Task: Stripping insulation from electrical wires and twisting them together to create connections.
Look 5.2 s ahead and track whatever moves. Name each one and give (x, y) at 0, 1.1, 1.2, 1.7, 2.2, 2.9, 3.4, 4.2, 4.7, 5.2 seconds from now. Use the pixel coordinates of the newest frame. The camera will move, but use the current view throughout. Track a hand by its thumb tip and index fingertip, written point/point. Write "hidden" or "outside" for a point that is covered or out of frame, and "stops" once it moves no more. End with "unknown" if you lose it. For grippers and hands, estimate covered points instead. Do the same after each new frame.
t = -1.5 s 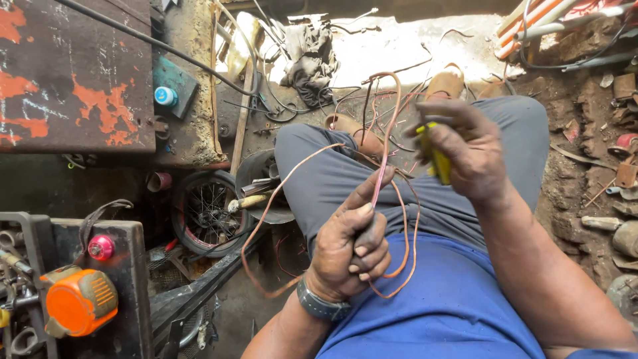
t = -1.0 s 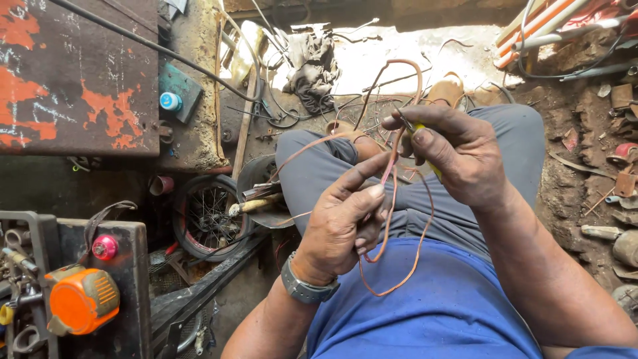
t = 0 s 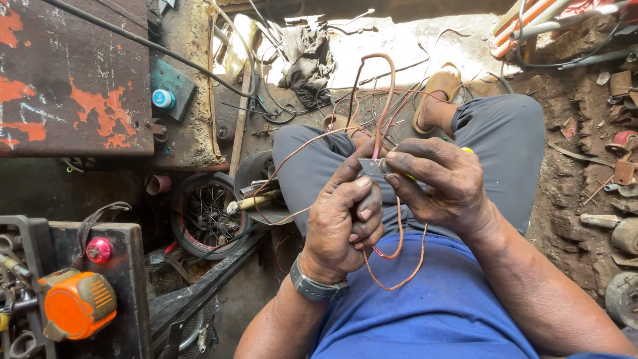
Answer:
yellow utility knife: (409, 173) (410, 183) (411, 180) (437, 144) (419, 180) (416, 176) (404, 172) (426, 173) (417, 174) (404, 155)
long reddish electrical wire: (377, 152) (382, 160) (382, 160) (378, 174) (380, 157) (386, 158) (374, 155) (382, 177) (384, 158) (368, 164)
left hand: (363, 180)/(370, 137) (368, 192)/(381, 147) (368, 192)/(381, 149) (368, 203)/(377, 154) (367, 196)/(381, 151) (371, 195)/(379, 159) (364, 189)/(372, 148) (366, 203)/(379, 162) (368, 198)/(380, 153) (360, 191)/(359, 145)
right hand: (390, 170)/(389, 158) (390, 188)/(395, 171) (391, 183)/(395, 168) (412, 135)/(415, 125) (398, 184)/(401, 164) (395, 180)/(400, 162) (386, 175)/(385, 158) (407, 175)/(410, 153) (396, 179)/(398, 159) (387, 153)/(384, 140)

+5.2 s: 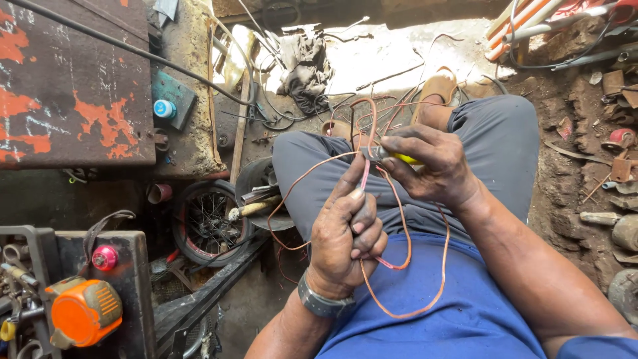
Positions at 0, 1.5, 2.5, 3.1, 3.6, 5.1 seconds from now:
yellow utility knife: (403, 158) (390, 208) (427, 222) (384, 229) (427, 158) (437, 143)
long reddish electrical wire: (367, 168) (363, 165) (365, 170) (353, 173) (362, 174) (374, 180)
left hand: (360, 194)/(358, 149) (344, 150)/(355, 117) (325, 127)/(320, 104) (347, 171)/(350, 158) (350, 182)/(363, 164) (362, 199)/(371, 167)
right hand: (385, 156)/(383, 144) (366, 224)/(373, 210) (400, 219)/(394, 224) (373, 227)/(368, 211) (404, 149)/(404, 134) (421, 142)/(422, 130)

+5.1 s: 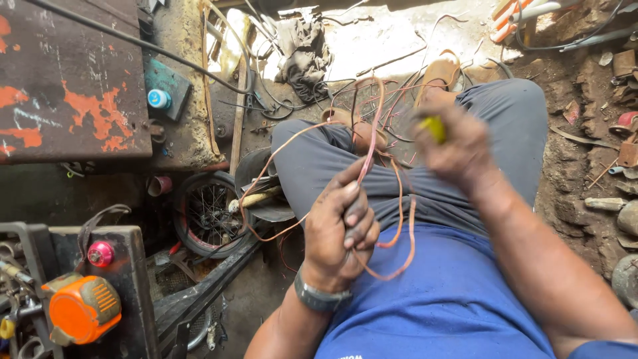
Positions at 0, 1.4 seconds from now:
yellow utility knife: (432, 128) (398, 194)
long reddish electrical wire: (366, 168) (377, 138)
left hand: (354, 188)/(363, 155) (368, 148)/(371, 142)
right hand: (415, 128)/(416, 115) (376, 170)/(378, 175)

